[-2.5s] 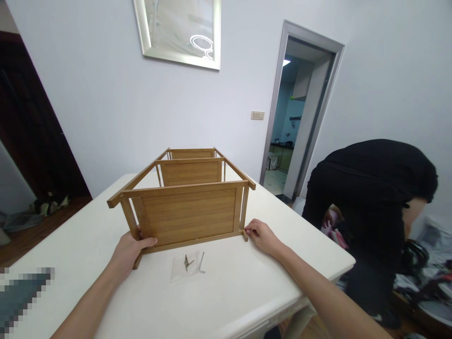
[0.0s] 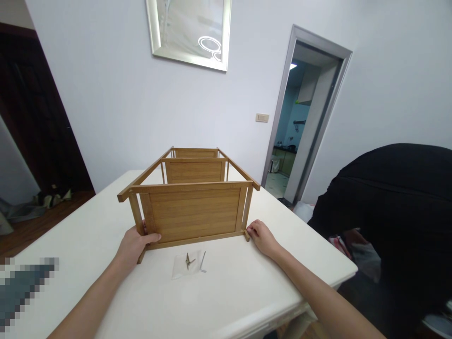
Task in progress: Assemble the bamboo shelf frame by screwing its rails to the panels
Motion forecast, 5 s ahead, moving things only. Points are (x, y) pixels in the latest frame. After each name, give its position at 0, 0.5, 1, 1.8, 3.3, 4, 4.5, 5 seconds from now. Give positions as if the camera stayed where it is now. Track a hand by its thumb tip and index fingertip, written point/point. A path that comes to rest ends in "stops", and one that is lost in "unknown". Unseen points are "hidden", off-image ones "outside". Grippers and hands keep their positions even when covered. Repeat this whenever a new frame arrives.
left hand: (161, 234)/(156, 226) (162, 234)/(157, 226) (162, 234)/(157, 226) (163, 234)/(158, 226) (163, 229)/(155, 225) (150, 222)/(127, 221) (232, 245)/(240, 234) (240, 239)/(241, 229)

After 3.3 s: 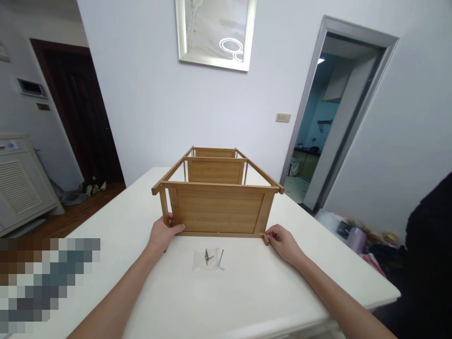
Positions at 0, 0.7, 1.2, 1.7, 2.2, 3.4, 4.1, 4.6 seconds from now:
bamboo shelf frame: (218, 195) (213, 193) (213, 193) (215, 195) (207, 194) (205, 195) (202, 193) (208, 193)
small metal screw: (266, 234) (264, 234) (264, 236) (259, 237) (255, 237) stops
left hand: (185, 225)/(177, 219) (174, 217)/(155, 214) (250, 248)/(258, 238) (258, 243)/(259, 233) (246, 238)/(249, 239) stops
right hand: (271, 236)/(267, 237) (269, 237)/(263, 235) (269, 239)/(264, 236) (268, 237)/(263, 239) (260, 239)/(256, 238) stops

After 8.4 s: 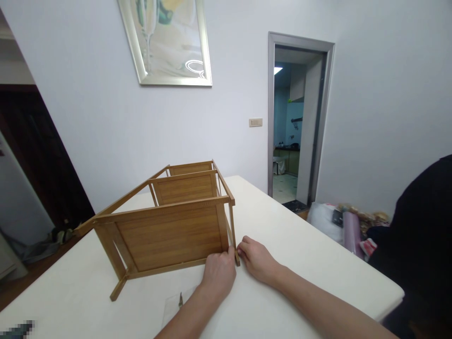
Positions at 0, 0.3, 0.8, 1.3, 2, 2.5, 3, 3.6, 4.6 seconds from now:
bamboo shelf frame: (172, 218) (172, 218) (172, 217) (177, 217) (182, 213) (192, 210) stops
left hand: (226, 257)/(231, 256) (227, 256)/(231, 256) (227, 255)/(231, 256) (230, 255)/(233, 256) (175, 271)/(178, 275) (144, 276)/(141, 264) (158, 277)/(153, 271) (145, 274)/(144, 268) (168, 301)/(171, 306)
right hand: (242, 250)/(239, 256) (245, 253)/(239, 254) (242, 252)/(238, 256) (239, 251)/(239, 252) (235, 254)/(238, 255) (245, 246)/(245, 247) (229, 252)/(229, 260) (184, 285)/(172, 299) (187, 285)/(182, 296)

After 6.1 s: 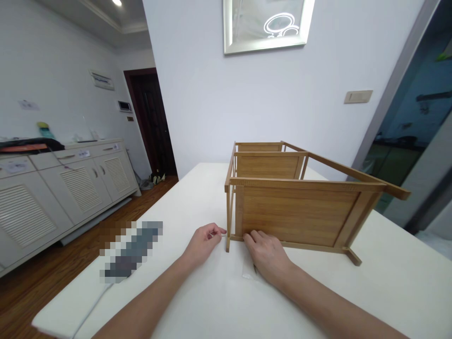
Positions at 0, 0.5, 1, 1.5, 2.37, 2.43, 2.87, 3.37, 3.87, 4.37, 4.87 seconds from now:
bamboo shelf frame: (291, 195) (289, 196) (288, 194) (286, 195) (285, 194) (284, 194) (295, 196) (293, 196) (294, 198) (308, 197) (309, 196)
small metal screw: (223, 234) (223, 238) (223, 239) (225, 240) (226, 243) (225, 242) (229, 244) (229, 242) (216, 191) hidden hidden
left hand: (220, 237)/(221, 240) (217, 238)/(221, 240) (218, 237)/(221, 241) (221, 237)/(223, 241) (222, 241)/(226, 246) (222, 241)/(225, 246) (223, 242)/(225, 247) (224, 240)/(226, 247) (217, 198)/(220, 202) (242, 176)/(248, 179) (224, 169)/(230, 176)
right hand: (257, 246)/(248, 245) (245, 239)/(233, 226) (244, 238)/(238, 235) (246, 237)/(242, 236) (246, 240)/(243, 242) (245, 240)/(243, 243) (245, 245)/(246, 249) (248, 239)/(244, 242) (249, 242)/(243, 244) (260, 212)/(253, 214) (261, 184)/(246, 169)

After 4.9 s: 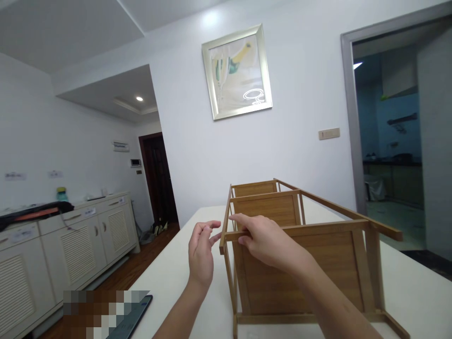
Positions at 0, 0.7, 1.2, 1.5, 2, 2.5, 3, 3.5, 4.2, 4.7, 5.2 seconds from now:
bamboo shelf frame: (288, 247) (287, 250) (287, 250) (289, 251) (290, 250) (288, 249) (275, 251) (286, 249) (289, 249) (282, 254) (283, 253)
left hand: (208, 225)/(215, 231) (218, 241)/(222, 249) (219, 237)/(223, 249) (221, 235)/(227, 248) (222, 235)/(229, 245) (221, 235)/(228, 245) (218, 237)/(222, 243) (219, 237)/(224, 244) (219, 237)/(222, 245) (211, 244)/(218, 253) (210, 243)/(217, 251)
right hand: (245, 236)/(230, 221) (241, 241)/(229, 239) (242, 238)/(230, 230) (244, 238)/(232, 230) (243, 237)/(233, 232) (243, 240)/(231, 232) (240, 237)/(229, 228) (242, 238)/(236, 241) (241, 237)/(237, 244) (236, 242)/(228, 247) (236, 245)/(229, 251)

